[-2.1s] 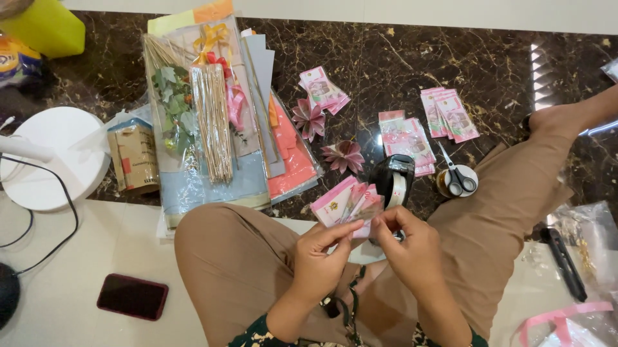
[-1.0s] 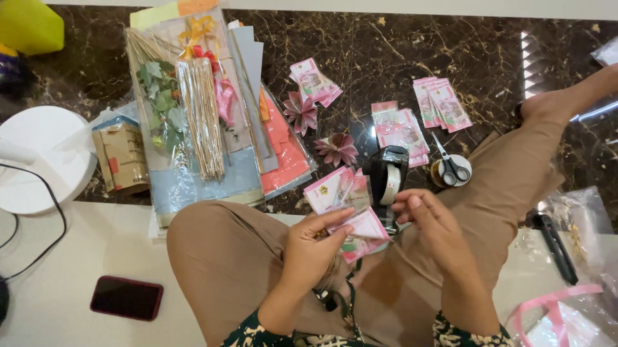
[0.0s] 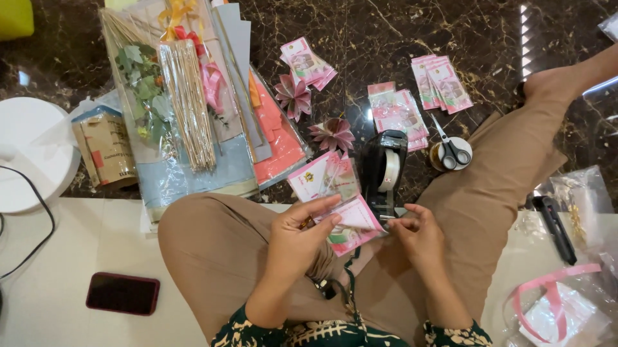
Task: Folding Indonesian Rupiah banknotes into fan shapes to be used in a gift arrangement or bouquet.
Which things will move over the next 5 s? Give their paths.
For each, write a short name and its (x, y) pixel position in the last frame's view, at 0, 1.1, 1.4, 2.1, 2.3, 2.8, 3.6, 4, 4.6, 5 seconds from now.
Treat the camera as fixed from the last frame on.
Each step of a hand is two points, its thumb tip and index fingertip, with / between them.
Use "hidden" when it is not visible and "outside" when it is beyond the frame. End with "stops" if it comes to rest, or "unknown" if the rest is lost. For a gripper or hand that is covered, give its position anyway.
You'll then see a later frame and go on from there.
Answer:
left hand: (345, 221)/(339, 200) (347, 239)/(348, 215) (340, 235)/(342, 212) (345, 230)/(347, 213) (345, 234)/(346, 212) (339, 227)/(344, 208) (332, 227)/(337, 204) stops
right hand: (389, 225)/(404, 209) (392, 228)/(397, 214) (408, 225)/(416, 201) (365, 222)/(366, 211) (369, 217)/(368, 211) (375, 210)/(365, 199) (389, 214)/(382, 211) (373, 220)/(366, 218) (367, 220)/(360, 213) (386, 221)/(358, 212)

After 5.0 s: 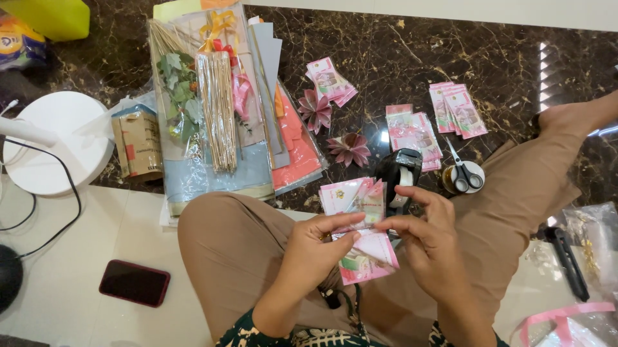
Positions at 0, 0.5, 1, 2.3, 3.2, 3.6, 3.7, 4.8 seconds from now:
folded pink rupiah banknote fan: (359, 227) (359, 229) (359, 230) (362, 211) (362, 231) (363, 231) (363, 227) (380, 233)
left hand: (354, 240)/(359, 217) (353, 239)/(359, 215) (353, 239)/(360, 216) (359, 246)/(356, 215) (351, 255)/(350, 229) (355, 253)/(357, 231) (359, 261)/(355, 219) (368, 256)/(368, 207)
right hand: (404, 238)/(378, 227) (410, 227)/(378, 219) (415, 223)/(381, 220) (396, 247)/(412, 232) (383, 285)/(417, 250) (389, 274)/(396, 271) (393, 281)/(402, 265) (394, 243)/(401, 207)

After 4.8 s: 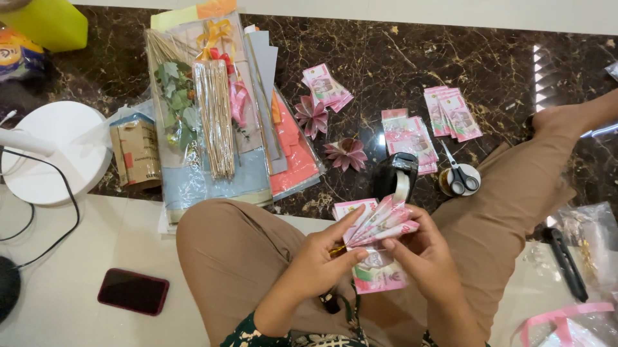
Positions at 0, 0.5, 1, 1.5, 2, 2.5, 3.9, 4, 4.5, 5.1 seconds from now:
folded pink rupiah banknote fan: (375, 236) (386, 231) (375, 235) (353, 209) (357, 204) (352, 202) (363, 212) (365, 212) stops
left hand: (363, 259)/(363, 210) (350, 238)/(343, 198) (365, 252)/(365, 217) (348, 226)/(340, 198) (350, 230)/(345, 200) (345, 226)/(337, 197) (352, 233)/(348, 202) (353, 237)/(349, 204) (353, 233)/(350, 207) (353, 240)/(351, 209)
right hand: (389, 246)/(396, 209) (400, 231)/(413, 202) (388, 246)/(402, 208) (360, 263)/(351, 256) (378, 246)/(379, 236) (376, 241)/(379, 234) (388, 224)/(385, 218) (384, 222)/(382, 213) (386, 227)/(377, 216) (387, 237)/(380, 219)

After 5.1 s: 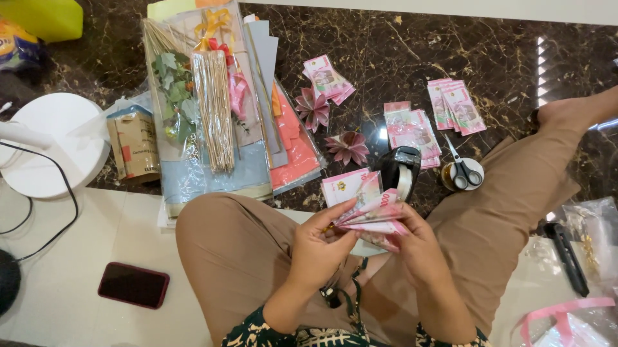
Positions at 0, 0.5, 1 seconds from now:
right hand: (390, 231)/(383, 213) (392, 235)/(398, 210) (385, 224)/(395, 210)

